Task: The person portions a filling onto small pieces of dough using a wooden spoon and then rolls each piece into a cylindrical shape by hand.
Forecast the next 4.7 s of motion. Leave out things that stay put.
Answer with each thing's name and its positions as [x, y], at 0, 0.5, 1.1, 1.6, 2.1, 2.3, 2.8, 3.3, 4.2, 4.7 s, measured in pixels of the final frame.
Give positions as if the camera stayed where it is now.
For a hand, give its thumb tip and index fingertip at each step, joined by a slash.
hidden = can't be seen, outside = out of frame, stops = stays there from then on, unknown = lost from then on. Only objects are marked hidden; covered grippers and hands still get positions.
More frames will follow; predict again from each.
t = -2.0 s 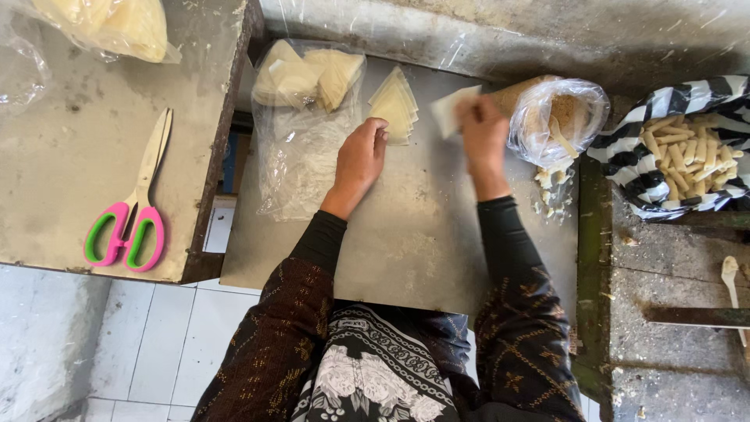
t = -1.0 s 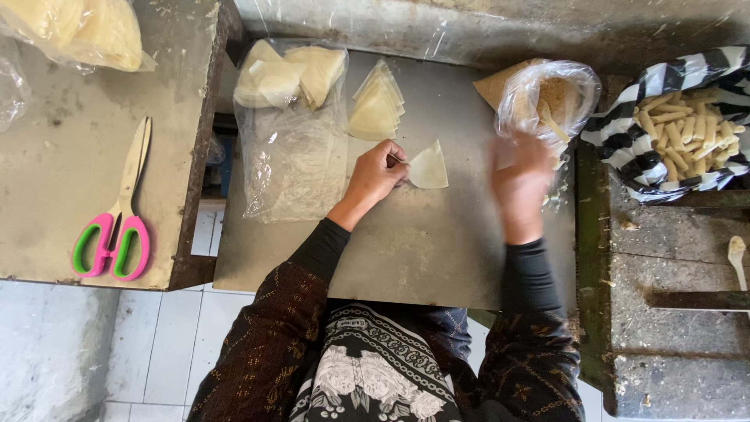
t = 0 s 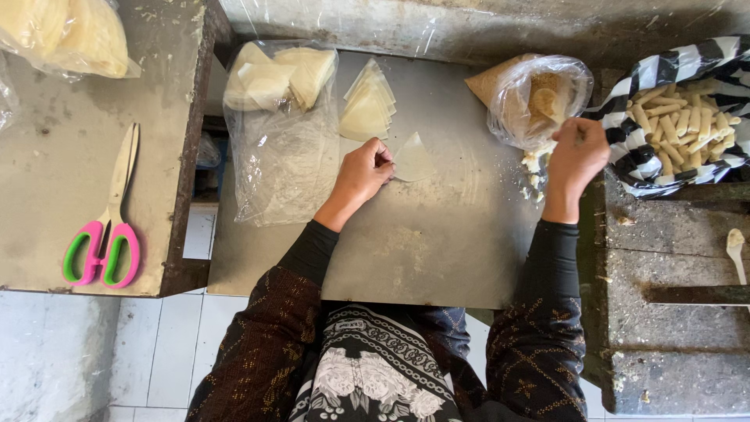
small wooden spoon: [547, 108] [452, 136] [422, 163] [438, 148] [532, 119] stops
right hand: [577, 119]/[569, 120] [481, 144]/[478, 144] [445, 170]/[442, 167] [467, 164]/[462, 161] [543, 128]/[560, 115] [460, 172]/[462, 155] [433, 173]/[427, 167] [417, 169]/[414, 161] stops

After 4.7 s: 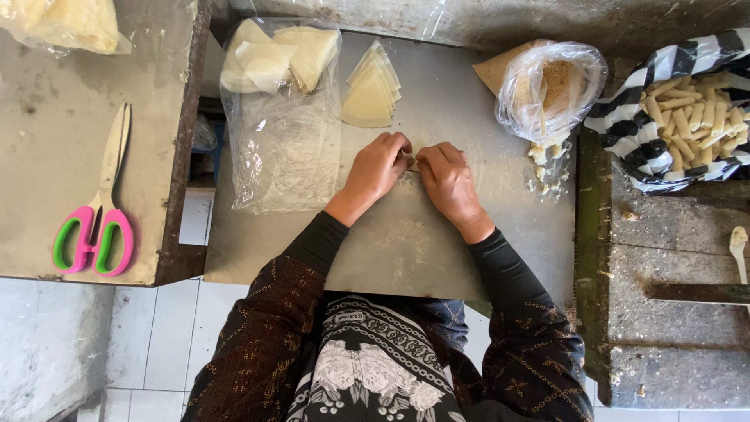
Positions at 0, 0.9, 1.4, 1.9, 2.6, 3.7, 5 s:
thin triangular dough wrapper: [411, 158] [413, 157] [413, 156] [413, 154] [414, 140] hidden hidden
thin triangular dough wrapper: hidden hidden hidden hidden hidden [376, 121] [467, 101]
left hand: [407, 157]/[404, 149] [409, 160]/[402, 154] [408, 156]/[400, 152] [407, 152]/[401, 147] [386, 124]/[383, 114] [351, 134]/[343, 129] [381, 131]/[383, 128]
right hand: [423, 161]/[421, 155] [414, 163]/[418, 159] [416, 160]/[419, 157] [418, 156]/[421, 154] [412, 156]/[426, 127] [713, 139]/[711, 141] [460, 118]/[462, 122]

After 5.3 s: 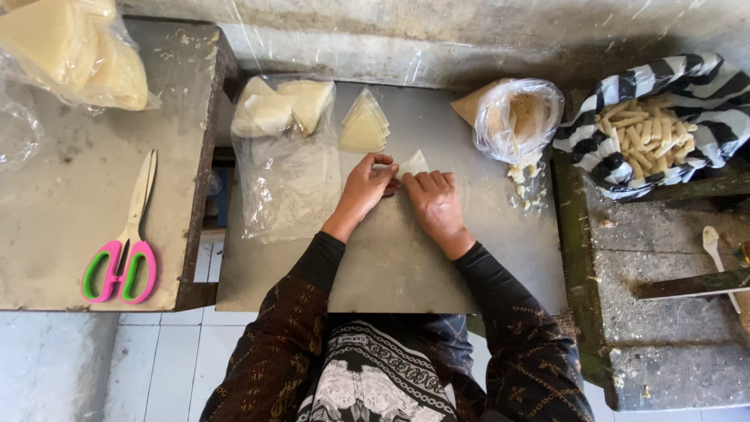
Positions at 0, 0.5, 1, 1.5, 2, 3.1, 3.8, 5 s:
thin triangular dough wrapper: [414, 165] [411, 182] [412, 183] [410, 181] stops
small wooden spoon: [514, 129] [514, 129] [533, 121] [535, 124] [467, 144] [416, 182] [540, 117] [510, 132]
right hand: [410, 191]/[406, 181] [529, 136]/[537, 140] [543, 128]/[544, 134] [555, 139]/[550, 138] [496, 156]/[492, 157] [441, 196]/[435, 185] [552, 134]/[561, 130] [423, 191]/[423, 186]

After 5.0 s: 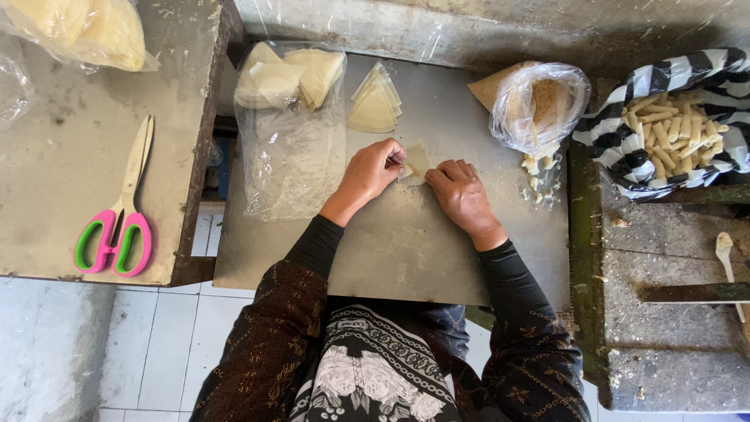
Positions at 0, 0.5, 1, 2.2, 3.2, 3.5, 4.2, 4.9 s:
thin triangular dough wrapper: [414, 165] [413, 165] [413, 156] [412, 172] [415, 165] [411, 169] [412, 160] [418, 144]
left hand: [403, 167]/[400, 157] [403, 169]/[400, 159] [402, 168]/[400, 159] [407, 173]/[403, 169] [407, 170]/[402, 163] [405, 164]/[400, 161] [408, 151]/[400, 151] [360, 129]/[352, 119]
right hand: [430, 181]/[430, 176] [433, 172]/[423, 163] [412, 176]/[414, 165] [420, 175]/[419, 170] [413, 173]/[417, 172] [413, 174]/[416, 165] [420, 172]/[420, 156] [421, 153]/[428, 131]

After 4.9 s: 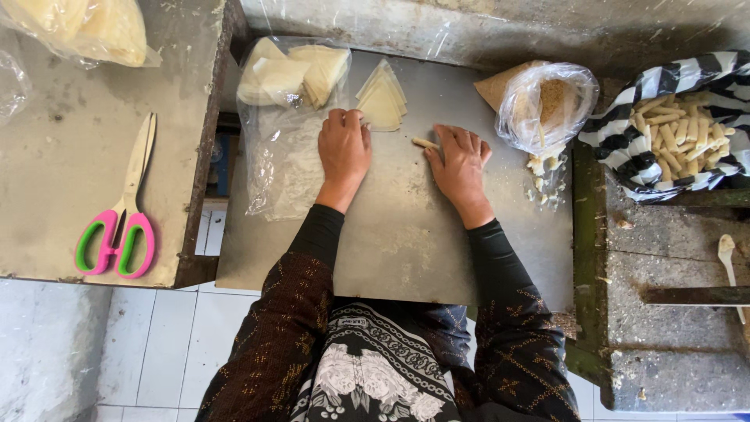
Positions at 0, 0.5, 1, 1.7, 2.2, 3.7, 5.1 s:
thin triangular dough wrapper: [380, 110] [380, 110] [380, 110] [380, 100] [477, 93] [432, 165] [428, 168]
small wooden spoon: [539, 123] [539, 123] [539, 123] [539, 123] [539, 123] [567, 113] [448, 164]
left hand: [366, 127]/[359, 116] [365, 126]/[360, 121] [364, 125]/[359, 119] [368, 119]/[365, 118] [386, 132]/[385, 126] [413, 164]/[407, 160] [405, 168]/[401, 162]
right hand: [427, 152]/[435, 130] [563, 139]/[562, 143] [548, 155]/[543, 134] [381, 125]/[379, 111] [475, 99]/[475, 96] [574, 125]/[572, 134] [475, 168]/[472, 166]

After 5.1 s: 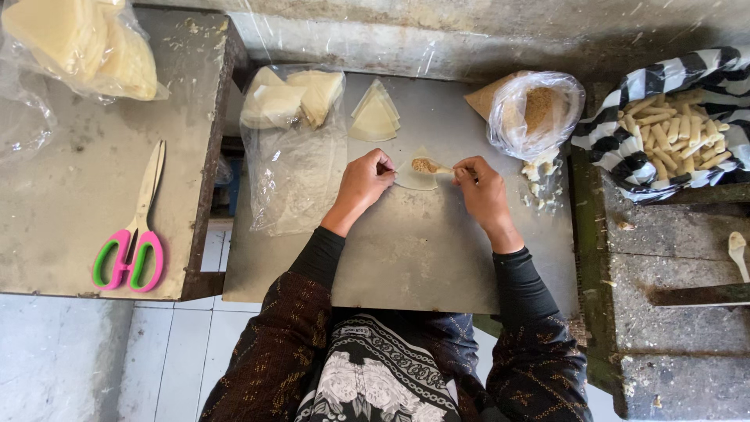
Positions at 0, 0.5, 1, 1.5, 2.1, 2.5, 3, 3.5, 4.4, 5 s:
thin triangular dough wrapper: [416, 173] [416, 169] [416, 169] [415, 169] [414, 169] [414, 167] [413, 166] [411, 160] [411, 159] [410, 179]
small wooden spoon: [434, 168] [425, 170] [426, 167] [467, 142] [528, 125] stops
left hand: [393, 174]/[389, 169] [394, 172]/[388, 166] [394, 172]/[389, 167] [395, 172]/[390, 167] [399, 173]/[395, 168] [405, 173]/[402, 164] [405, 175]/[401, 168] stops
right hand: [460, 170]/[458, 168] [447, 175]/[448, 173] [449, 173]/[450, 171] [500, 157]/[495, 156] [496, 152]/[503, 142] [432, 184]/[431, 178] [429, 176]/[425, 171] [415, 178]/[416, 171] stops

